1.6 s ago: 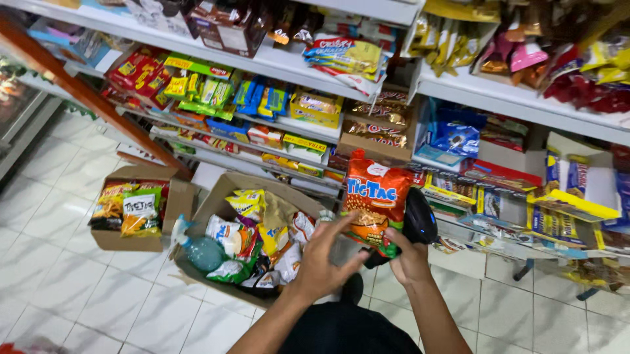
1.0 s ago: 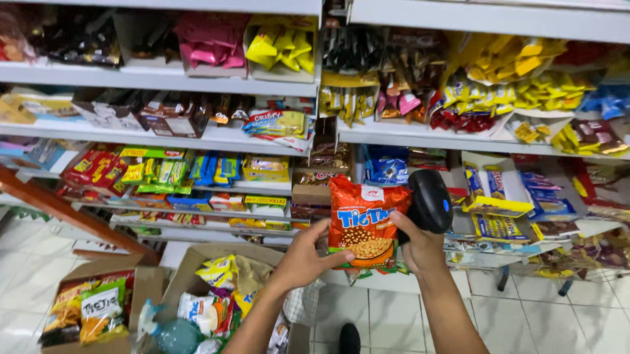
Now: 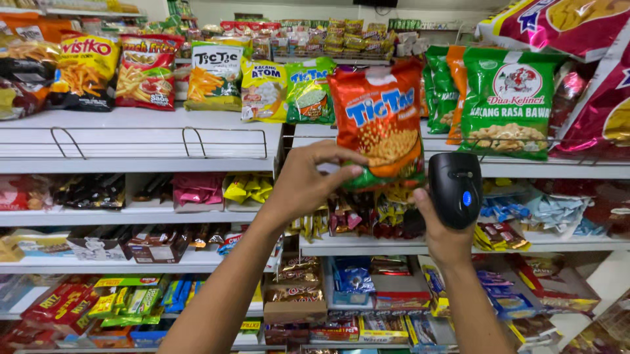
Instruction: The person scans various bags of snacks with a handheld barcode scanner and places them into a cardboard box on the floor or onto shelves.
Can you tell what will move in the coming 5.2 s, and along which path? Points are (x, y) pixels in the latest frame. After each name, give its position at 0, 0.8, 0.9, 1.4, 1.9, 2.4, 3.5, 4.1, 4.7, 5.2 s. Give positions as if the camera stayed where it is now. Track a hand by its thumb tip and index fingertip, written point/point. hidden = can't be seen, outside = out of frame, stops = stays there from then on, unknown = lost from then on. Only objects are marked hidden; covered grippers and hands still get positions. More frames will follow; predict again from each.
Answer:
black handheld barcode scanner: (455, 189) (428, 160) (428, 159) (417, 167) (424, 160) (307, 272) outside outside outside outside
red Tic Tac snack bag: (379, 126) (362, 94) (364, 93) (366, 87) (375, 83) hidden hidden hidden hidden hidden
left hand: (358, 173)/(362, 161) (375, 121)/(362, 127) (385, 112)/(368, 129) (403, 115)/(370, 130) (397, 134)/(398, 120) (261, 304)/(262, 291) outside outside outside outside
right hand: (415, 192)/(428, 173) (402, 164)/(414, 160) (402, 164)/(415, 159) (403, 177)/(417, 151) (398, 164)/(411, 157) (286, 288)/(289, 270) outside outside outside outside

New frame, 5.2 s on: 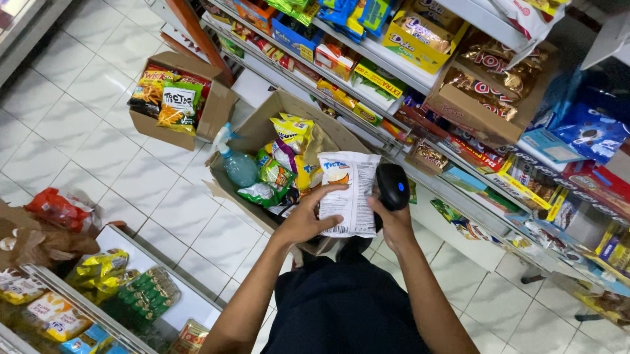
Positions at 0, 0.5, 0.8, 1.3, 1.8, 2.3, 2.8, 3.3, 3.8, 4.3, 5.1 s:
black handheld barcode scanner: (392, 186) (393, 184) (396, 187) (349, 228) (350, 230) (374, 197) (385, 188) (350, 178) (382, 169) (337, 210) (378, 211)
white Tic Tac snack bag: (348, 194) (351, 203) (328, 185) (314, 172) (313, 174) (308, 183) (303, 190) (307, 209) (291, 206) (277, 176) (323, 169)
white checkered cloth: (371, 186) (371, 186) (371, 186) (371, 186) (371, 186) (371, 186) (354, 200) (334, 176) (354, 188) (312, 226) (351, 192)
left hand: (341, 223)/(346, 189) (339, 245)/(347, 194) (329, 228)/(320, 173) (326, 214)/(307, 161) (328, 215)/(308, 162) (318, 203)/(306, 176) (311, 204)/(293, 184) (322, 223)/(311, 187) (298, 207)/(302, 182) (280, 174)/(285, 155) (311, 183)/(315, 179)
right hand: (368, 201)/(376, 183) (369, 200)/(376, 192) (374, 196)/(375, 192) (337, 249)/(340, 246) (338, 251)/(342, 246) (356, 210)/(370, 200) (359, 205)/(366, 197) (328, 193)/(336, 187) (355, 191)/(357, 167) (318, 227)/(327, 206) (357, 223)/(369, 210)

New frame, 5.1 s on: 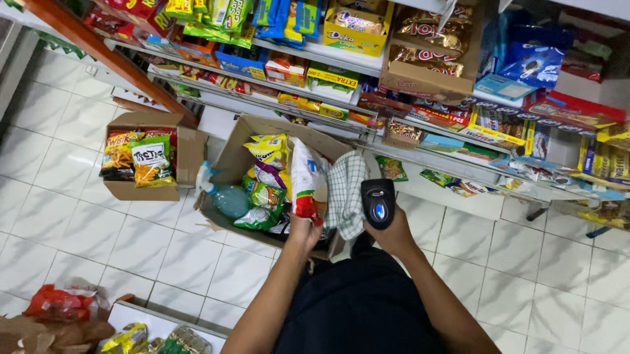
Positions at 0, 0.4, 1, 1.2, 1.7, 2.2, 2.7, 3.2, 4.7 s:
black handheld barcode scanner: (378, 203) (369, 204) (366, 186) (364, 183) (336, 203) (321, 218) (404, 191) outside hidden
white Tic Tac snack bag: (309, 182) (289, 165) (308, 180) (307, 179) (267, 156) (266, 154) (363, 147) outside hidden
white checkered cloth: (346, 193) (365, 173) (362, 192) stops
left hand: (308, 195)/(311, 189) (297, 180)/(297, 181) (305, 191)/(291, 180) (306, 197)/(280, 171) (288, 200)/(272, 162) (294, 198)/(276, 158) (363, 202)/(368, 169) (558, 153)/(573, 99) unknown
right hand: (362, 220)/(370, 204) (372, 210)/(377, 197) (342, 208)/(346, 195) (340, 202)/(345, 188) (321, 225)/(325, 221) (310, 246)/(313, 241) (370, 204)/(381, 197) (607, 177)/outside outside

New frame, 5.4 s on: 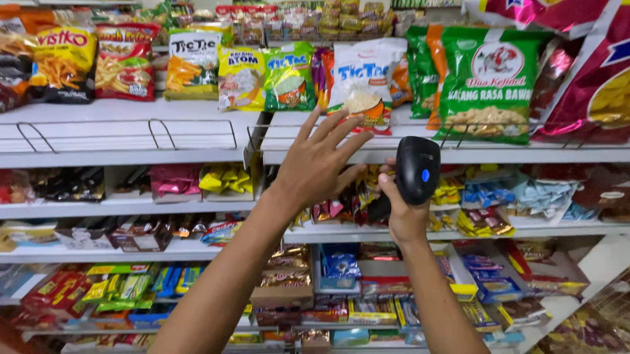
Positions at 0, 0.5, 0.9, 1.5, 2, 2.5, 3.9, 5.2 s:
black handheld barcode scanner: (417, 169) (277, 317) outside outside outside outside outside outside
left hand: (364, 169)/(369, 134) outside/(231, 353) outside outside outside outside outside outside
right hand: (381, 181)/(390, 164) (260, 335)/(261, 322) outside outside outside outside outside outside

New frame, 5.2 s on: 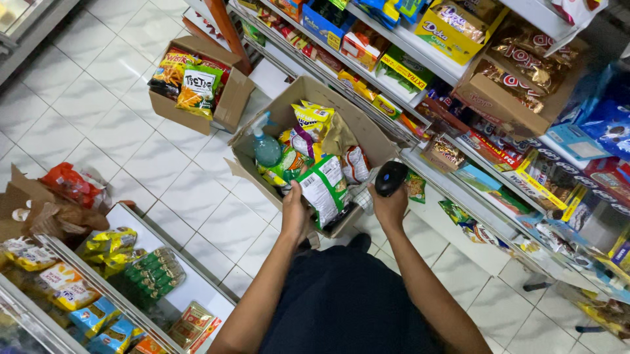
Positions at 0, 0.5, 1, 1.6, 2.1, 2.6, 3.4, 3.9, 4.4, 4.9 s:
black handheld barcode scanner: (391, 178) (384, 190) (379, 167) (406, 183) (355, 203) (422, 201) (425, 201) (391, 192) (401, 183) (477, 203)
green Dua Kelinci peanut bag: (325, 189) (323, 183) (339, 183) (319, 176) (317, 217) (300, 214) (330, 218) (314, 193) (364, 191) (413, 194)
white checkered cloth: (366, 197) (350, 203) (353, 186) (367, 196) (335, 223) (382, 200) (381, 186) (367, 186) hidden hidden
left hand: (293, 180)/(306, 167) (298, 177)/(315, 167) (318, 193)/(336, 198) (273, 168)/(299, 157) (329, 162)/(338, 167) (309, 165)/(312, 177) (350, 170)/(362, 182) (294, 153)/(307, 159) (363, 235)/(362, 228) (409, 192)/(412, 176)
right hand: (369, 185)/(384, 179) (359, 211)/(365, 192) (351, 182)/(356, 177) (379, 197)/(392, 176) (337, 226)/(344, 218) (390, 209)/(407, 191) (401, 201)/(408, 204) (370, 196)/(375, 199) (383, 194)/(385, 184) (433, 207)/(461, 189)

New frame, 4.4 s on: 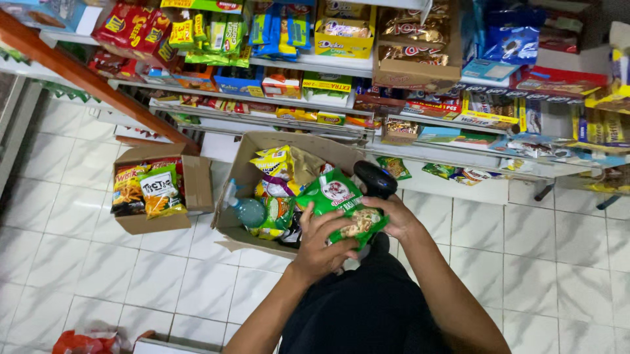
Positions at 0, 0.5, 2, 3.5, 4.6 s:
black handheld barcode scanner: (375, 179) (447, 164) hidden hidden (390, 199)
green Dua Kelinci peanut bag: (344, 207) (387, 188) hidden hidden hidden
left hand: (360, 252)/(356, 245) (380, 190)/(376, 173) unknown
right hand: (364, 198)/(362, 187) (410, 188)/(425, 159) unknown

